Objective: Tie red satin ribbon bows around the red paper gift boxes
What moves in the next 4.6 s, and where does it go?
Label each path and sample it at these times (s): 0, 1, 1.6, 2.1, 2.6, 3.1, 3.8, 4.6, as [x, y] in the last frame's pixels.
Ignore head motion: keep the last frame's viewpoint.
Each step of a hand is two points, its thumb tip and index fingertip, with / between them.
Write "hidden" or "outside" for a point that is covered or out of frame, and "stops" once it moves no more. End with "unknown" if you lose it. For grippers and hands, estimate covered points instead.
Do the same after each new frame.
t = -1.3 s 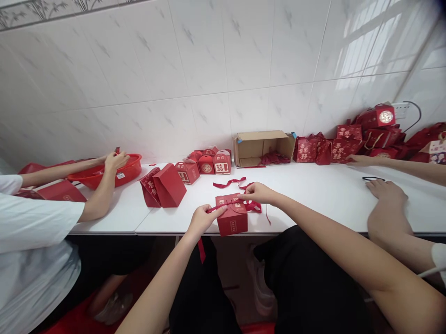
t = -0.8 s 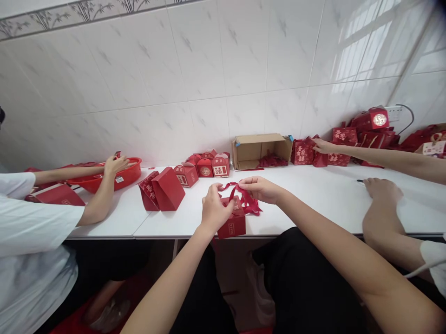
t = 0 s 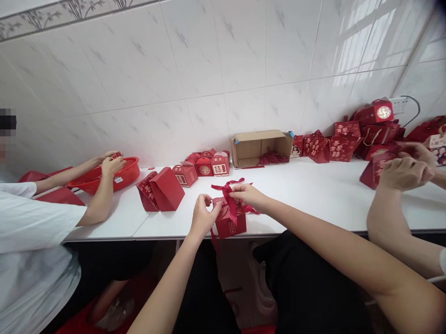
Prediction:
red satin bow ribbon: [228, 196] [224, 189] [223, 200] [222, 203] [223, 202] [224, 197] [225, 202] [224, 208]
left hand: [219, 202]/[212, 201] [218, 168]/[227, 176] [220, 202]/[220, 204] [224, 204]/[220, 206] [221, 204]/[219, 205] [222, 202]/[220, 200] [223, 207]/[224, 207] [219, 206]/[224, 207]
right hand: [230, 195]/[229, 199] [222, 205]/[223, 209] [224, 201]/[226, 204] [226, 201]/[223, 202] [226, 204]/[225, 206] [226, 198]/[222, 206] [232, 201]/[223, 200] [225, 203]/[223, 198]

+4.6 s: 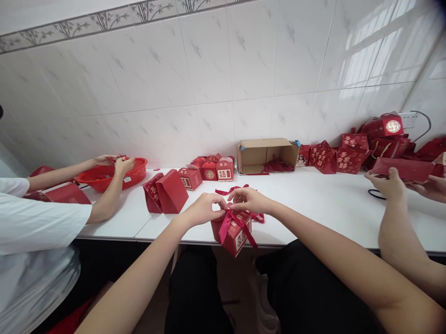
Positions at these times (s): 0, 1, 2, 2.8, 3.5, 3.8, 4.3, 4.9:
left hand: [225, 211]/[229, 213] [226, 210]/[228, 212] [231, 209]/[224, 218] [233, 212]/[226, 217] [231, 211]/[226, 217] [229, 214]/[226, 214] [228, 209]/[219, 217] [230, 215]/[219, 220]
right hand: [231, 209]/[228, 203] [239, 212]/[227, 215] [240, 212]/[228, 218] [236, 210]/[237, 209] [237, 207]/[245, 202] [238, 206]/[243, 202] [237, 210]/[235, 206] [241, 208]/[241, 209]

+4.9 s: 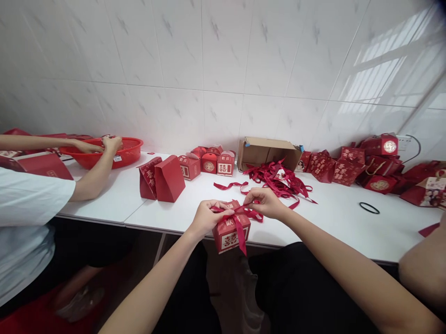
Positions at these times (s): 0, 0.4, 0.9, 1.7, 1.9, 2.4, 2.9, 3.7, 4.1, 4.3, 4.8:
red paper gift box with cream label: [231, 230] [232, 229] [233, 229] [345, 201] [362, 203] stops
red satin bow ribbon: [236, 212] [235, 212] [234, 212] [349, 190] [368, 194] stops
large pile of red satin ribbons: [278, 180] [278, 180] [278, 180] [278, 180] [278, 180] [279, 176] [280, 168] [248, 180] [243, 183] [239, 184] [239, 187]
small bundle of red satin ribbons: [255, 213] [255, 213] [255, 213] [255, 213] [255, 213] [255, 213] [268, 184] [266, 177] hidden hidden hidden
white printed wedding card: [280, 174] [280, 174] [280, 174] [280, 174] [280, 174] [280, 174] [284, 168] [248, 176] [239, 182] stops
left hand: [235, 211]/[223, 214] [206, 198]/[211, 198] [201, 209]/[203, 210] [209, 207]/[208, 208] [216, 210]/[212, 209] [226, 213]/[216, 209] [251, 210]/[240, 184] [242, 195]/[244, 182] [228, 187]/[228, 180] [223, 185]/[225, 174] [232, 177]/[228, 180]
right hand: [246, 205]/[246, 206] [249, 198]/[242, 196] [234, 212]/[233, 212] [341, 172]/[342, 173] [306, 187]/[307, 185] [278, 194]/[292, 191] [290, 172]/[297, 172] [242, 194]/[243, 180] [267, 179]/[264, 177] [277, 180]/[275, 177] [274, 176]/[270, 175]

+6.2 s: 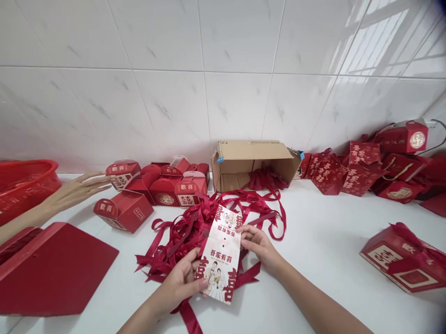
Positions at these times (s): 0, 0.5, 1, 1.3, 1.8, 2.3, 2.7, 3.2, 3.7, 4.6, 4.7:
large pile of red satin ribbons: [192, 239] [192, 239] [192, 239] [192, 239] [192, 239] [211, 245] [210, 248] [208, 254] [211, 257] [212, 268] [208, 258]
white printed wedding card: [222, 253] [221, 257] [223, 255] [236, 256] [314, 203] [340, 226] stops
bunch of dark red handle straps: hidden hidden hidden hidden hidden hidden hidden hidden [235, 256] [248, 253] [251, 249]
left hand: [210, 278]/[213, 249] [211, 287]/[217, 250] [213, 281]/[222, 251] [211, 283]/[222, 261] [217, 277]/[223, 260] [218, 246]/[215, 228] [211, 234]/[214, 228] [209, 237]/[208, 238] [205, 230]/[201, 239] [201, 209]/[199, 200] [189, 224]/[188, 218]
right hand: [243, 241]/[239, 233] [244, 246]/[238, 237] [242, 253]/[235, 238] [250, 236]/[243, 235] [331, 205]/[322, 196] [274, 221]/[265, 215] [272, 217]/[264, 215] [272, 214]/[266, 215] unknown

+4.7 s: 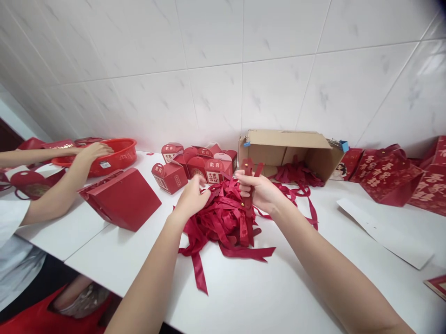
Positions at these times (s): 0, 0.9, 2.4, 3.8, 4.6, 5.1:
large pile of red satin ribbons: [219, 218] [214, 224] [214, 224] [214, 224] [214, 224] [213, 206]
bunch of dark red handle straps: [247, 193] [241, 208] [276, 195] [254, 256] [278, 238] [318, 211]
left hand: [209, 189]/[208, 185] [231, 201]/[230, 203] [207, 259]/[208, 259] [231, 218]/[234, 192] [239, 238]/[241, 227] [211, 185]/[217, 181]
right hand: [238, 172]/[240, 174] [227, 183]/[234, 194] [280, 155]/[270, 161] [240, 239]/[239, 234] [270, 182]/[274, 190] [312, 163]/[325, 184]

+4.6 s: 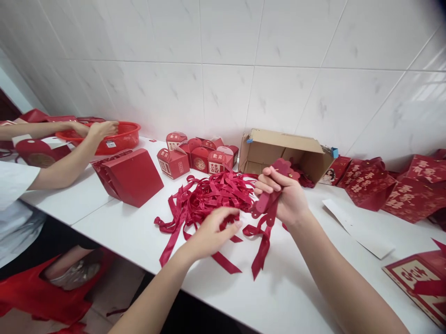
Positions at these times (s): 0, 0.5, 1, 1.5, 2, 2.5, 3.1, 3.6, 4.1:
large pile of red satin ribbons: [213, 199] [216, 189] [196, 63] [175, 78] [197, 195] [180, 198] stops
bunch of dark red handle straps: [274, 188] [299, 180] [307, 174] [246, 198] [244, 201] [243, 195] [296, 169] [437, 208] [293, 174]
small red and gold tag: hidden hidden [236, 195] hidden hidden hidden [278, 165] outside hidden
left hand: [237, 213]/[238, 208] [214, 171]/[220, 169] [194, 22]/[186, 31] [186, 38]/[160, 51] [211, 186]/[216, 172] [223, 208]/[225, 210] [222, 207]/[225, 209] [223, 206]/[225, 208] [223, 202]/[221, 206]
right hand: [268, 168]/[271, 174] [303, 155]/[311, 174] [307, 153]/[315, 169] [241, 199]/[244, 201] [243, 202]/[239, 203] [242, 195]/[240, 195] [285, 168]/[296, 176] [360, 200]/[384, 215] [266, 173]/[266, 178]

